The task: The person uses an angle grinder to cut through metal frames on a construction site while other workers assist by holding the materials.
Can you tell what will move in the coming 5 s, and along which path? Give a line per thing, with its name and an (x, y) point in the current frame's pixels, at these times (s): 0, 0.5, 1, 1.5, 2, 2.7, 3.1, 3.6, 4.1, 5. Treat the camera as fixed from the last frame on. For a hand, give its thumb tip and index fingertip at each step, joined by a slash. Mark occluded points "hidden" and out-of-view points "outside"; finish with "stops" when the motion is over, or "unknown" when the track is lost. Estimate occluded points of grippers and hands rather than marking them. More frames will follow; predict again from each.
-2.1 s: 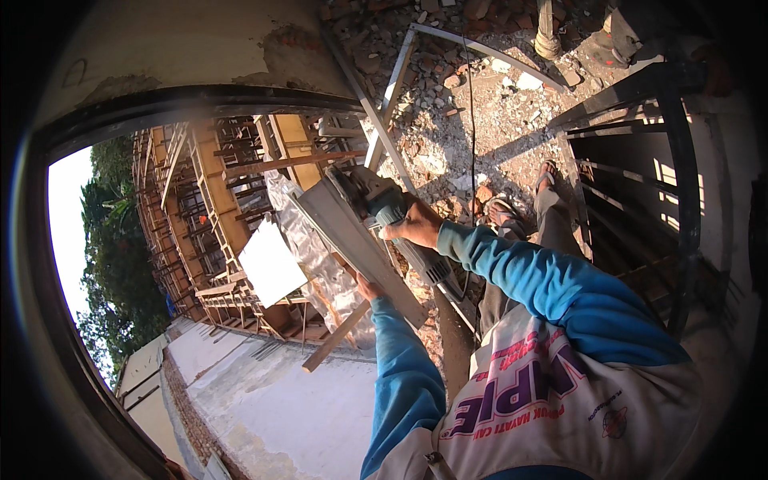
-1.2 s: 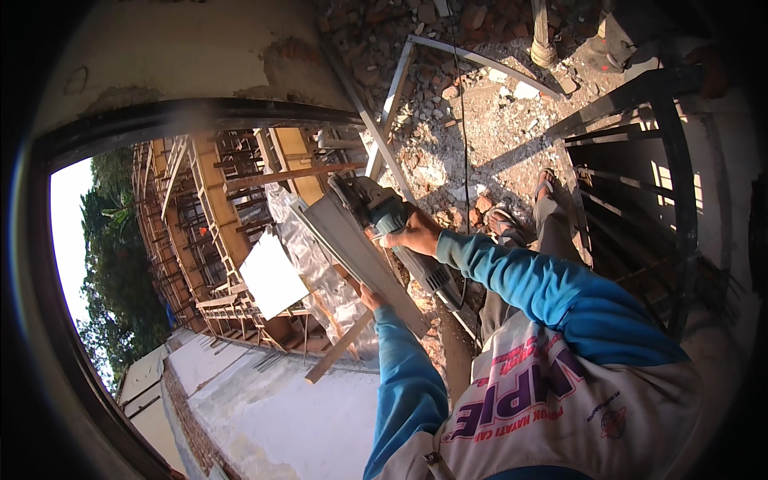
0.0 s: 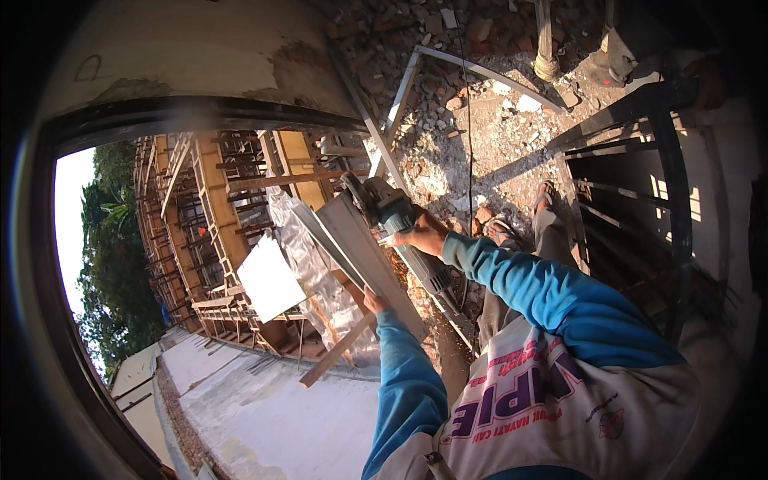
teal angle grinder: (398, 218) (402, 218) (404, 216) (431, 206) (467, 188) (527, 167) (532, 145) (532, 145) (528, 157) (532, 144)
three-bar metal frame section: (373, 264) (376, 262) (377, 260) (377, 267) (410, 250) (466, 250) stops
left hand: (370, 288)/(368, 281) (374, 286)/(369, 279) (369, 284)/(375, 281) (372, 291)/(368, 282) (392, 272)/(406, 280) (462, 243)/(454, 247) (465, 238)/(460, 248) (465, 235)/(460, 240) (544, 223)/(544, 205) (500, 207)/(464, 198)
right hand: (392, 242)/(394, 231) (397, 241)/(399, 231) (399, 240)/(401, 226) (428, 226)/(428, 213) (465, 209)/(465, 196) (532, 184)/(529, 177) (534, 161)/(535, 150) (529, 165)/(542, 134) (527, 168)/(528, 164) (531, 165)/(533, 159)

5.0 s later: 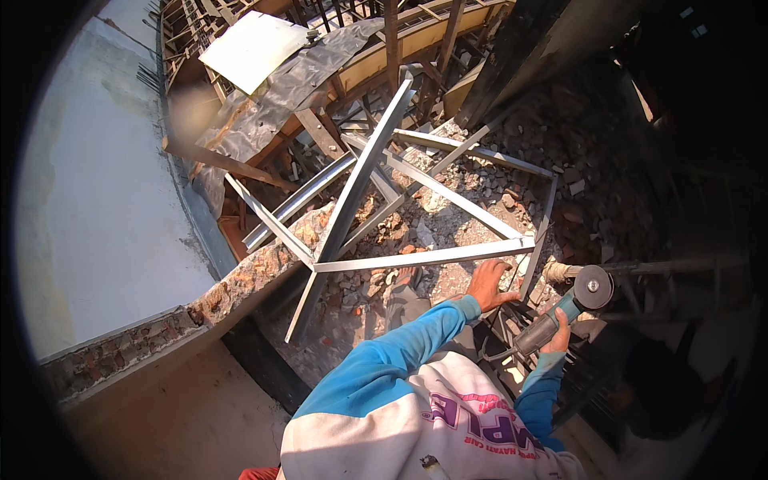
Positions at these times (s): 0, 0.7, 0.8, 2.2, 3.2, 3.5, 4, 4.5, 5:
teal angle grinder: (569, 306) (560, 329) (559, 330) (536, 342) (517, 321) (512, 322) (543, 329) (558, 340) (555, 343)
three-bar metal frame section: (402, 259) (404, 282) (404, 281) (405, 281) (400, 271) stops
left hand: (518, 299)/(507, 264) (455, 292)/(448, 282) (455, 292)/(448, 282) (443, 292)/(446, 274) (393, 294)/(379, 282) (385, 332)/(371, 325) (402, 310)/(392, 298) (401, 319)/(391, 310) (387, 326)/(378, 318)
right hand: (558, 311)/(554, 308) (550, 336)/(547, 331) (549, 336)/(546, 331) (523, 351)/(523, 347) (505, 339)/(510, 327) (503, 343)/(511, 322) (527, 352)/(535, 334) (540, 357)/(548, 342) (534, 362)/(547, 345)

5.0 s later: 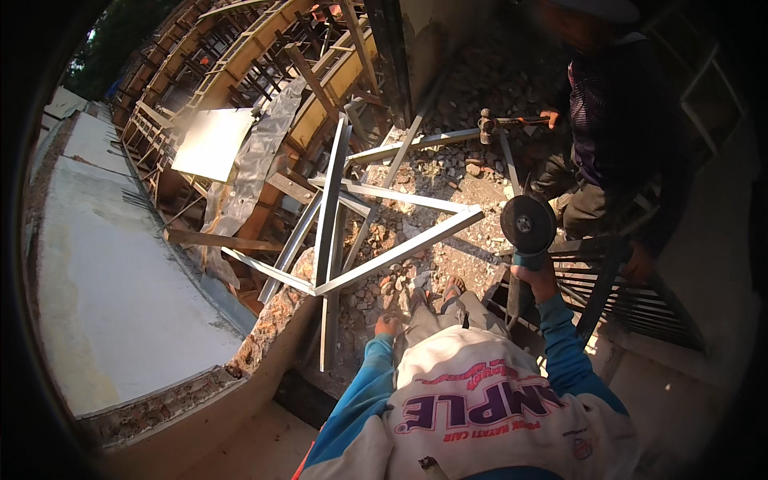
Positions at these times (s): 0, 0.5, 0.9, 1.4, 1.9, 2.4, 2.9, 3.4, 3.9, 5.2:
teal angle grinder: (528, 246) (522, 285) (522, 279) (531, 281) (534, 279) (531, 282) (531, 282) (539, 289) (533, 297) (536, 277)
three-bar metal frame section: (386, 258) (386, 258) (386, 258) (386, 258) (386, 258) (386, 258) (386, 258) (396, 278) (389, 273) (217, 204)
left hand: (395, 318)/(387, 315) (381, 327)/(373, 326) (384, 329)/(378, 326) (396, 336)/(388, 331) (396, 329)/(390, 325) (395, 335)/(389, 331) (410, 319)/(397, 306) (440, 280)/(436, 264) (439, 267)/(427, 258) (204, 211)/(204, 206)
right hand: (515, 273)/(521, 252) (511, 306)/(520, 285) (510, 302)/(518, 282) (514, 303)/(524, 282) (515, 302)/(527, 281) (513, 303)/(524, 281) (516, 302)/(523, 286) (520, 306)/(526, 289) (517, 312)/(520, 296) (518, 299)/(529, 279)

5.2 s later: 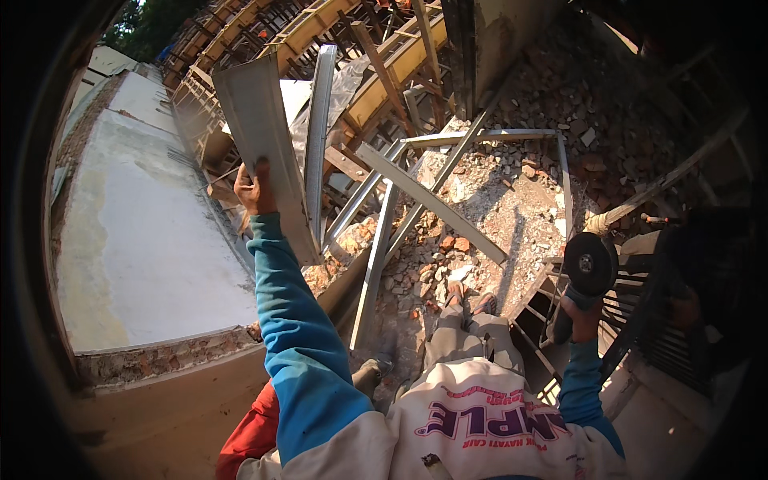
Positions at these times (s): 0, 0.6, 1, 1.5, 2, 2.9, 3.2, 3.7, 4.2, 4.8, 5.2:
teal angle grinder: (584, 283) (574, 279) (566, 274) (562, 238) (571, 232) (571, 232) (560, 224) (528, 206) (503, 208) (503, 203) (467, 194)
three-bar metal frame section: (271, 162) (198, 198) (172, 204) (186, 261) (173, 260) (153, 206) (177, 114) (271, 44) (281, 38) (316, 22) (324, 21)
left hand: (259, 163)/(259, 160) (172, 200)/(188, 192) (116, 203)/(111, 188) (87, 299)/(84, 267) (55, 267)/(41, 255) unknown
right hand: (563, 302)/(577, 284) (558, 300)/(570, 282) (551, 295)/(561, 278) (550, 261)/(555, 241) (558, 254)/(566, 236) (560, 253)/(568, 232) (550, 249)/(556, 227) (513, 228)/(534, 206) (494, 227)/(516, 205) (489, 223)/(513, 203) (457, 208)/(482, 191)

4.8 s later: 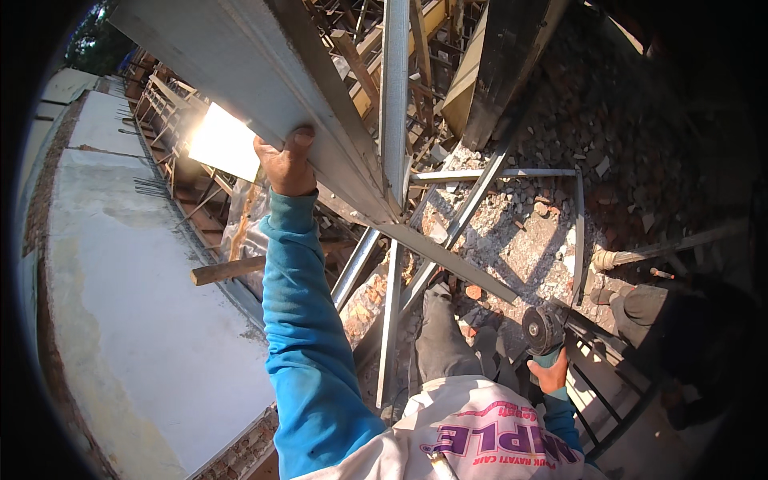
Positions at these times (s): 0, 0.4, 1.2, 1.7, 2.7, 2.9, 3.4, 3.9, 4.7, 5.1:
teal angle grinder: (545, 338) (512, 330) (505, 303) (490, 295) (467, 278) (468, 276) (504, 284) (487, 282) (492, 275) (476, 276)
three-bar metal frame section: (300, 114) (312, 89) (159, 155) (155, 277) (139, 402) (130, 281) (146, 248) (176, 266) (208, 261) (208, 261)
left hand: (300, 134)/(288, 110) (293, 79)/(295, 75) (63, 108)/(79, 89) (347, 405)/(341, 398) (316, 394)/(311, 383) (128, 331)/(118, 306) (124, 271)/(135, 250) (162, 276)/(171, 260) (214, 299)/(220, 297) (307, 335)/(309, 333)
right hand: (531, 363)/(554, 337) (503, 352)/(527, 325) (497, 325)/(522, 300) (484, 320)/(511, 287) (468, 301)/(485, 271) (469, 300)/(488, 268) (505, 307)/(524, 273) (487, 306)/(506, 266) (488, 302)/(509, 264) (477, 299)/(491, 265)

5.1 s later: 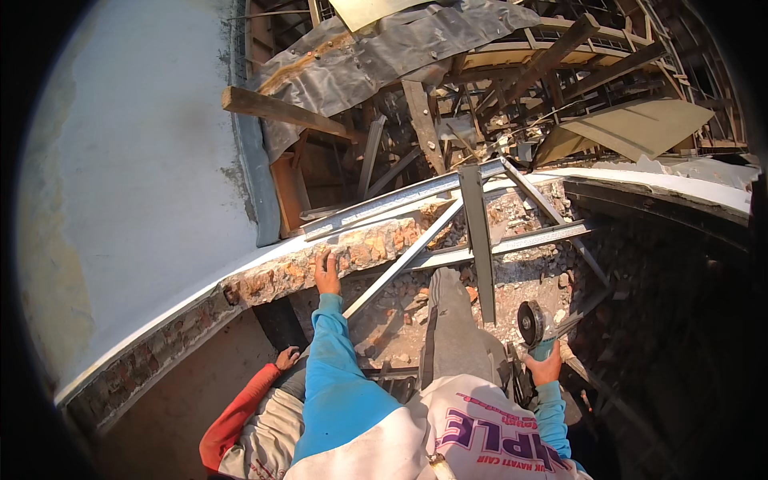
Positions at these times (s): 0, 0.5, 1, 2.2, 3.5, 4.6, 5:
teal angle grinder: (538, 336) (537, 335) (534, 340) (525, 400) (495, 420) (540, 457) (554, 455)
left hand: (330, 255)/(329, 250) (397, 308)/(391, 304) (406, 301)/(403, 297) (415, 364)/(412, 358) (403, 335)/(402, 330) (432, 348)/(428, 340) (400, 362)/(394, 354)
right hand: (527, 356)/(552, 338) (527, 357)/(554, 338) (524, 361)/(550, 342) (514, 416)/(537, 403) (487, 435)/(509, 425) (522, 465)/(542, 457) (537, 460)/(549, 454)

